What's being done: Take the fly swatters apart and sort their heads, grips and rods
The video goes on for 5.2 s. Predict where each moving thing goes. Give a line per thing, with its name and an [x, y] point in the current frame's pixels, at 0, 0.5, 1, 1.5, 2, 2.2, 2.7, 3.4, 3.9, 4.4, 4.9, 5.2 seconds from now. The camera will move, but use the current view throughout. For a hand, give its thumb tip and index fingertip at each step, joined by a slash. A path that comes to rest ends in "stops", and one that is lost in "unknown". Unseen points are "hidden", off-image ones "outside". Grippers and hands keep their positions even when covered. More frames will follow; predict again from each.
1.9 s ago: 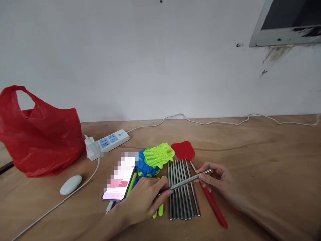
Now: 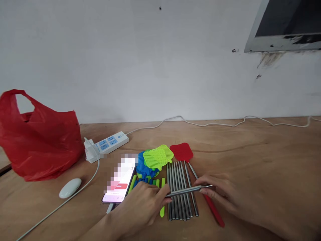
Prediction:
steel telescopic rod: [187, 191] [184, 200] [184, 199] [185, 199] [188, 194] [188, 196] [187, 196] [182, 197] [185, 196] [188, 184] [208, 192] [197, 186]
left hand: [167, 198]/[163, 204] [161, 207]/[156, 217] [163, 206]/[157, 215] [157, 203]/[155, 210] [161, 203]/[157, 210] [156, 204]/[151, 213] [156, 207]/[151, 215] [165, 203]/[160, 210] [159, 203]/[156, 213] [175, 196]/[167, 205] [169, 187]/[168, 194] [168, 190]/[168, 197]
right hand: [201, 189]/[196, 194] [206, 192]/[210, 207] [211, 198]/[210, 206] unknown

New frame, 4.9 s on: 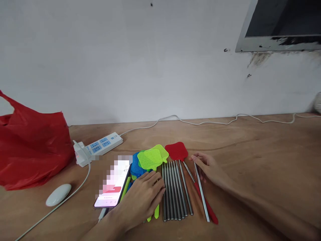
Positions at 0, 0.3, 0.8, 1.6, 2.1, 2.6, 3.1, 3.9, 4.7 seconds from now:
steel telescopic rod: [201, 191] [190, 186] [189, 189] stops
red fly swatter head: [177, 151] [177, 151] [177, 151] [185, 148] [185, 146] [183, 145] [182, 143] [167, 173] [168, 171]
red fly swatter grip: [207, 204] [207, 204] [207, 204] [205, 202] [202, 203] [202, 202] [221, 196] hidden hidden
steel telescopic rod: [189, 173] [189, 173] [189, 173] [194, 171] [193, 169] [191, 167] [201, 168] [194, 182] [194, 179]
left hand: [164, 188]/[162, 195] [163, 191]/[163, 198] [162, 194]/[162, 198] [162, 194]/[162, 198] [163, 195]/[163, 199] [163, 195]/[166, 198] [162, 190]/[164, 194] [155, 177]/[156, 172] [160, 177]/[157, 171]
right hand: [191, 156]/[190, 162] [182, 159]/[182, 160] [191, 176]/[183, 167] [194, 172]/[186, 166] [193, 172]/[189, 171] [190, 170]/[190, 170] [195, 162]/[191, 164] [187, 179]/[202, 195] [185, 180]/[183, 182]

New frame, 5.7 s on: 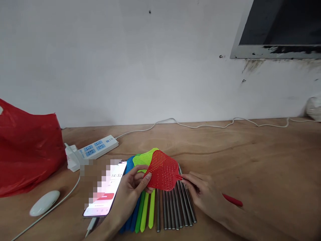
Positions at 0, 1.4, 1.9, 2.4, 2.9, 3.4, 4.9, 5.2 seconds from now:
red fly swatter head: [162, 171] [166, 191] [150, 162] [143, 162] stops
red fly swatter grip: [228, 199] [227, 221] [219, 212] [214, 213] [213, 212] [213, 213] [159, 192] [155, 194]
steel telescopic rod: hidden [199, 187] [199, 175] [198, 173] [197, 176] [198, 175] [186, 170] [184, 173]
left hand: [153, 174]/[149, 172] [155, 176]/[157, 169] [146, 162]/[144, 155] [138, 160]/[141, 155] [137, 163]/[145, 162] [143, 165]/[148, 165] [157, 197]/[155, 198] [157, 196]/[151, 201]
right hand: [184, 180]/[178, 180] [177, 180]/[183, 183] [188, 163]/[185, 165] [190, 164]/[188, 154] [189, 166]/[185, 166] [191, 164]/[186, 164] [194, 161]/[188, 166] [190, 167]/[185, 170]

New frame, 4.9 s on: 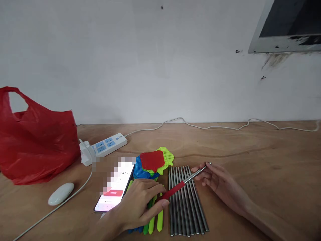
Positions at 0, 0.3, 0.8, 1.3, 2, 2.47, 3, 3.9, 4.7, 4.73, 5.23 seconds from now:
red fly swatter grip: [168, 193] [164, 195] [166, 191] [165, 192] [150, 182] [152, 190] [158, 207] [159, 210] stops
steel telescopic rod: [197, 173] [196, 175] [196, 176] [189, 191] [194, 182] [197, 176] [198, 177] [198, 180] [186, 192] [186, 192] [183, 199]
left hand: [167, 199]/[164, 200] [167, 197]/[160, 202] [164, 192]/[157, 202] [168, 193]/[166, 196] [152, 184]/[148, 187] [154, 189]/[157, 174] [162, 196]/[161, 195] [166, 197]/[159, 198] [169, 198]/[164, 206] [169, 197]/[164, 205] [169, 204]/[165, 212]
right hand: [206, 164]/[200, 168] [202, 169]/[196, 172] [201, 172]/[199, 174] [190, 194]/[188, 196] unknown

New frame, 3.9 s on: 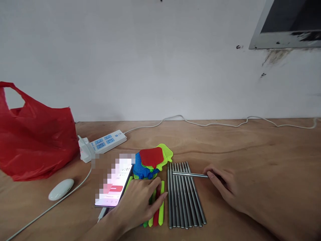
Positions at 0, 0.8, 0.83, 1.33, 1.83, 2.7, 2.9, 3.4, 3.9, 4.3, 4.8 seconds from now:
steel telescopic rod: [197, 175] [184, 187] [185, 187] [181, 193] [178, 193] [176, 192] [177, 192] [176, 202] [182, 195] [198, 180] [210, 195]
left hand: [165, 192]/[158, 193] [167, 192]/[163, 200] [168, 192]/[163, 200] [168, 198]/[164, 205] [147, 201]/[144, 209] [136, 201]/[138, 202] [137, 202]/[137, 207] [156, 205]/[152, 212] [164, 199]/[159, 207] [173, 195]/[170, 197] [167, 196]/[170, 199]
right hand: [208, 173]/[204, 178] [199, 187]/[199, 193] [199, 186]/[201, 194] [207, 195]/[189, 192] [217, 187]/[204, 189] unknown

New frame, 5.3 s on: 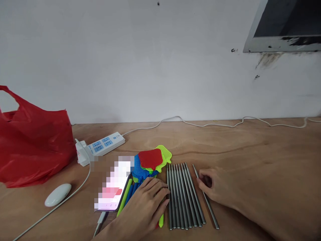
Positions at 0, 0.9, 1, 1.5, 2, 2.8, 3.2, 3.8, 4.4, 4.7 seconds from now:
steel telescopic rod: [206, 196] [200, 189] stops
steel telescopic rod: [169, 197] [173, 197] [173, 197] [173, 208] [173, 217] [171, 218] [171, 218] [175, 220] [192, 209] [185, 201]
left hand: [168, 200]/[173, 199] [169, 206]/[179, 193] [168, 202]/[178, 191] [170, 210]/[180, 194] [172, 211]/[176, 197] [178, 235]/[175, 198] outside/[177, 192] [180, 233]/[173, 205] [173, 206]/[169, 207] [170, 199]/[168, 201]
right hand: [197, 179]/[206, 187] [194, 176]/[195, 178] [195, 177]/[195, 179] [194, 176]/[195, 180] [194, 177]/[195, 181] [194, 176]/[195, 181] [194, 175]/[195, 181] [194, 175]/[195, 180] [195, 179]/[196, 185] [192, 213]/[191, 206]

